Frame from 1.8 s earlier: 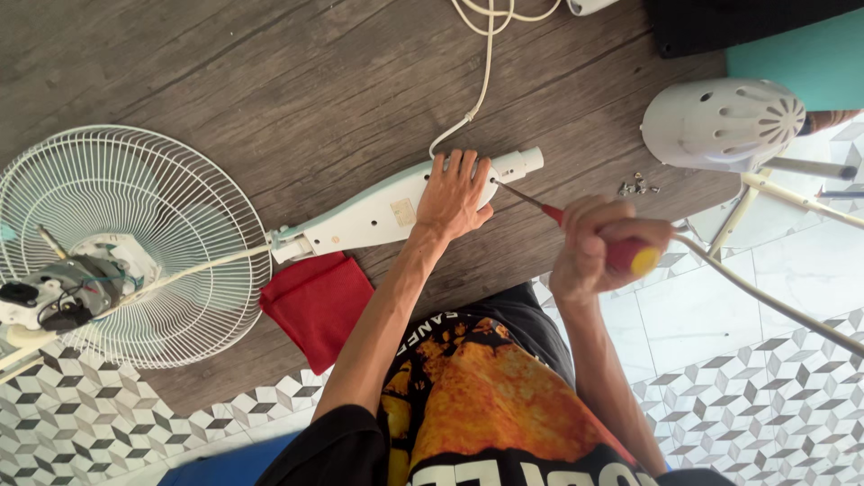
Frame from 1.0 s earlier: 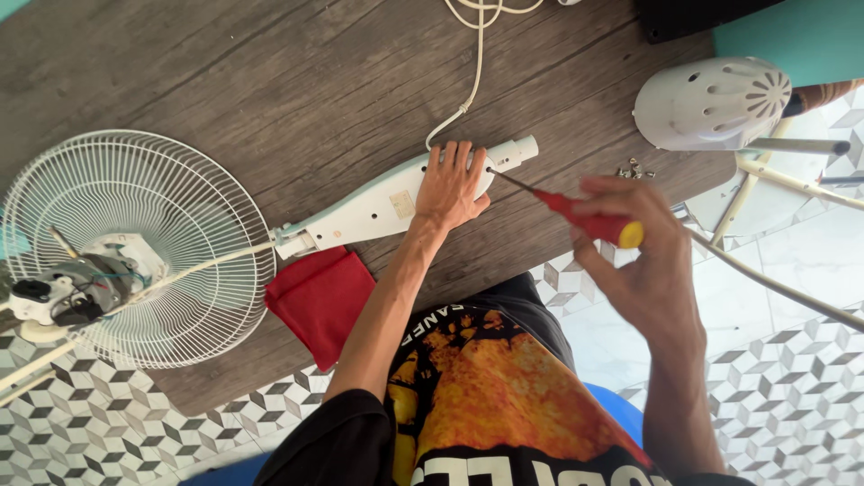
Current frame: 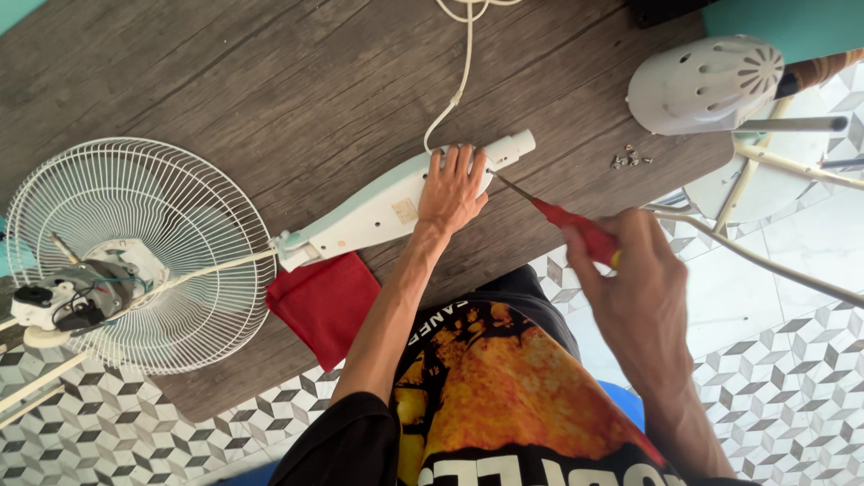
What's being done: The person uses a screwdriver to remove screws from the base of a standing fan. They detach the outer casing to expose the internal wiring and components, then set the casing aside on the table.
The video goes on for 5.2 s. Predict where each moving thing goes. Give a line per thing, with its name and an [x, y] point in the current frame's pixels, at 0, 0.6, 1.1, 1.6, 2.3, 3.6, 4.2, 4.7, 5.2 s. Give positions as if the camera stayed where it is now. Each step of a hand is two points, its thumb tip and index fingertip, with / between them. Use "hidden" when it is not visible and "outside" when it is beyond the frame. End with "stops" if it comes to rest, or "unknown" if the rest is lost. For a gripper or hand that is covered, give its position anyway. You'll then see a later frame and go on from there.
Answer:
red-handled screwdriver: [556, 216] [564, 247] [541, 258] [523, 259] [536, 257] [533, 183] [540, 167] stops
white fan stand housing: [404, 203] [408, 206] [408, 203] [397, 199] [401, 200] [403, 179] [410, 179] [424, 176] [415, 174]
left hand: [483, 194]/[476, 152] [475, 200]/[464, 135] [470, 192]/[464, 137] [469, 193]/[476, 144] [479, 191]/[476, 139] [439, 198]/[418, 135] [445, 203]/[421, 133] [461, 195]/[432, 115] [439, 158]/[424, 119]
right hand: [568, 234]/[607, 235] [597, 293]/[610, 283] [568, 284]/[554, 299] [528, 283]/[545, 290] [541, 280]/[553, 282] [518, 188]/[545, 180] [510, 122]/[503, 120] [492, 151]/[486, 131] [455, 152]/[471, 124]

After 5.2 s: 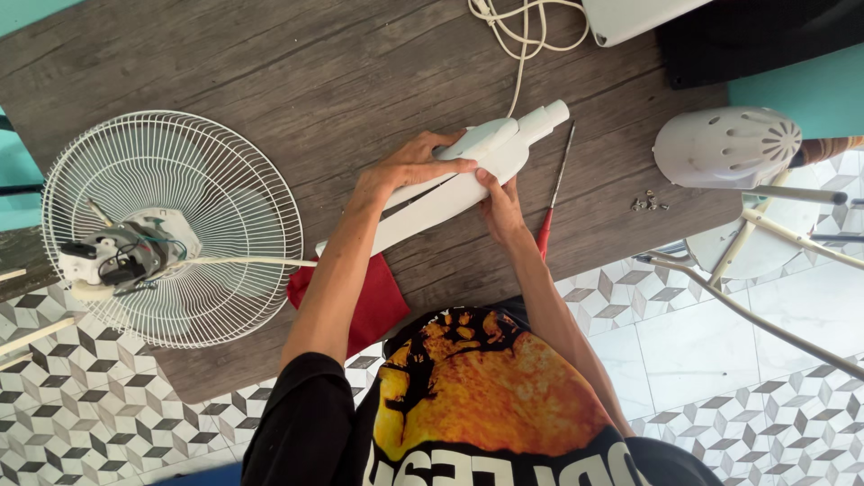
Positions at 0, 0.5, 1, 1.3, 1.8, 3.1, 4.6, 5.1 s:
red-handled screwdriver: [552, 207] [552, 207] [552, 207] [552, 207] [552, 207] [494, 249] [494, 227] [490, 229]
white fan stand housing: [440, 186] [447, 172] [447, 167] [443, 166] [419, 134] [409, 128] stops
left hand: [471, 172]/[457, 138] [456, 162]/[447, 142] [453, 153]/[440, 131] [459, 153]/[441, 134] [431, 172]/[419, 110] [427, 141]/[400, 91] stops
right hand: [483, 172]/[496, 152] [482, 162]/[495, 146] [464, 158]/[483, 143] [468, 161]/[484, 145] [470, 180]/[489, 152] [507, 264]/[494, 273] [506, 227]/[492, 240] [498, 232]/[489, 242]

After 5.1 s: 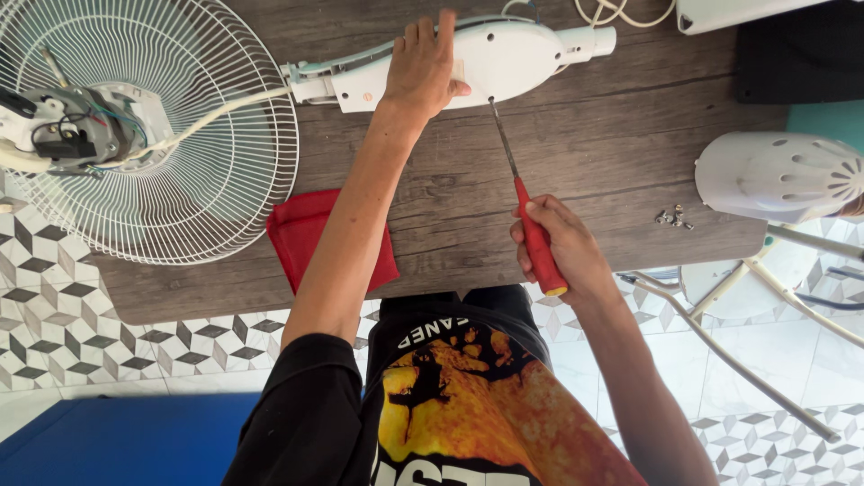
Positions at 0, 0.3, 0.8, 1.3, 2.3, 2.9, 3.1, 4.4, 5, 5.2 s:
red-handled screwdriver: [524, 198] [527, 197] [527, 197] [525, 197] [507, 191] [506, 198] [508, 198] [500, 199] [490, 204] [486, 203]
left hand: [468, 93]/[448, 21] [469, 94]/[454, 26] [471, 89]/[457, 37] [468, 89]/[456, 42] [471, 91]/[468, 37] [469, 91]/[472, 23] stops
right hand: [534, 203]/[519, 212] [548, 203]/[523, 211] [541, 200]/[524, 210] [538, 203]/[528, 214] [501, 212]/[516, 216] [510, 215]/[494, 210] [523, 217]/[499, 215] [509, 200]/[487, 216] [500, 206]/[476, 213] [495, 206]/[475, 214]

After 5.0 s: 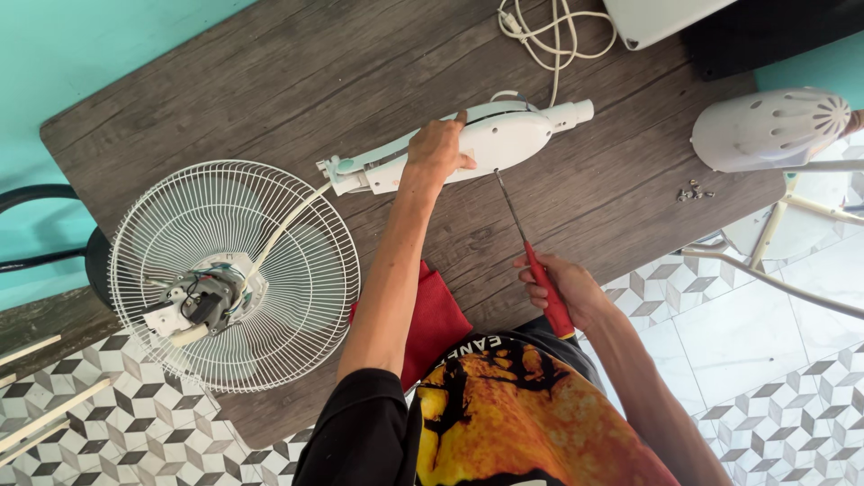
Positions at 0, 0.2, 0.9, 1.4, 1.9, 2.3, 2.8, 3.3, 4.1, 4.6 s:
red-handled screwdriver: [531, 254] [529, 255] [536, 257] [530, 260] [530, 260] [538, 259] [526, 260] [521, 261] [532, 258] [552, 265]
left hand: [473, 167]/[464, 110] [472, 168]/[464, 110] [472, 167]/[463, 112] [474, 171]/[466, 110] [473, 169]/[464, 113] [474, 170]/[463, 112] [472, 122]/[462, 111] [468, 127]/[460, 110] stops
right hand: [539, 252]/[521, 265] [535, 254]/[520, 266] [538, 249]/[518, 258] [519, 254]/[528, 258] [521, 246]/[521, 254] [534, 236]/[515, 246] [514, 242]/[519, 250] [506, 241]/[511, 245] [522, 230]/[504, 236] [526, 257]/[538, 256]

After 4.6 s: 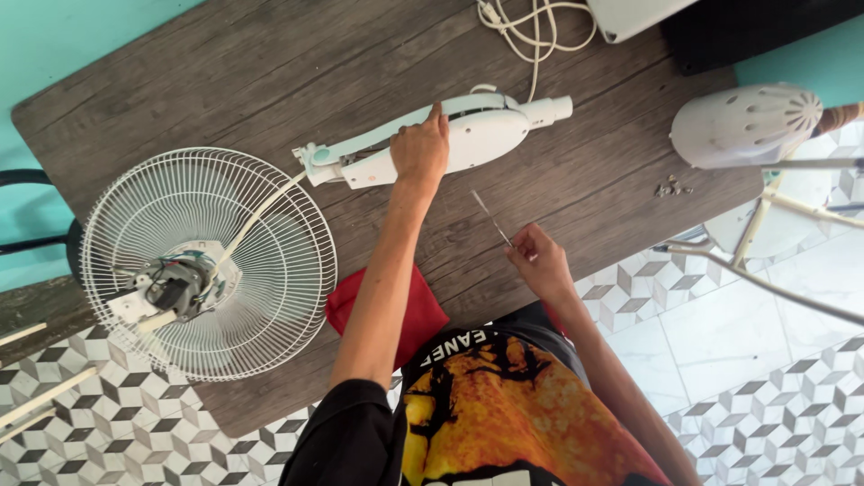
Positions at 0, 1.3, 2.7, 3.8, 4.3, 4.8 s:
red-handled screwdriver: [521, 259] [554, 186] stops
white fan stand housing: [433, 143] [469, 176] [464, 176] [463, 170] stops
left hand: [446, 118]/[437, 105] [482, 181]/[472, 152] [519, 152]/[484, 136] [504, 159]/[486, 135] [545, 89]/[514, 70] [561, 96]/[530, 102]
right hand: [505, 250]/[516, 249] [514, 172]/[506, 158] [512, 172]/[498, 157] [519, 147]/[499, 162] [528, 116]/[531, 116] [526, 123]/[535, 123]

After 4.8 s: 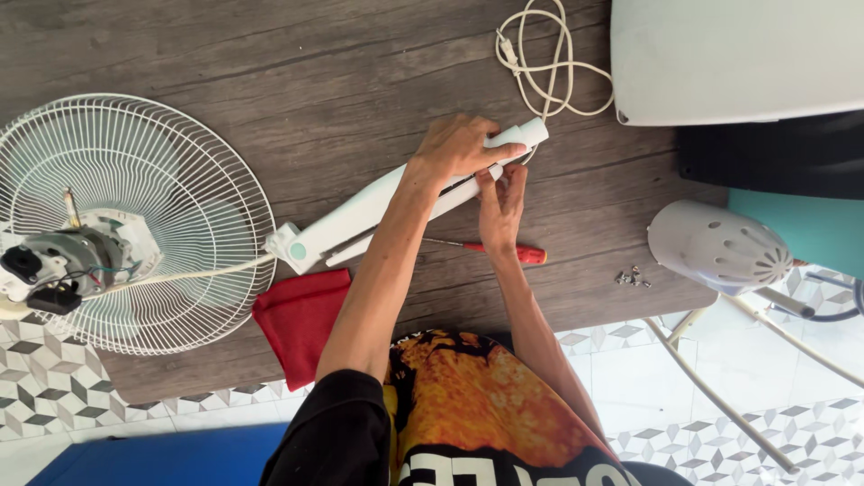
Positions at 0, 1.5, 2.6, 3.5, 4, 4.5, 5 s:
red-handled screwdriver: [475, 247] [475, 247] [484, 276] [625, 283] [595, 286] [559, 300] [563, 302]
white fan stand housing: [408, 193] [415, 190] [396, 212] [406, 247] stops
left hand: [523, 155]/[496, 147] [512, 108]/[505, 96] [461, 208]/[454, 143] [467, 273]/[481, 216] stops
right hand: [483, 170]/[494, 170] [445, 135]/[484, 142] [493, 283]/[504, 262] [731, 314]/[683, 330] [668, 301]/[642, 321] [598, 326]/[579, 343] [598, 332]/[587, 347]

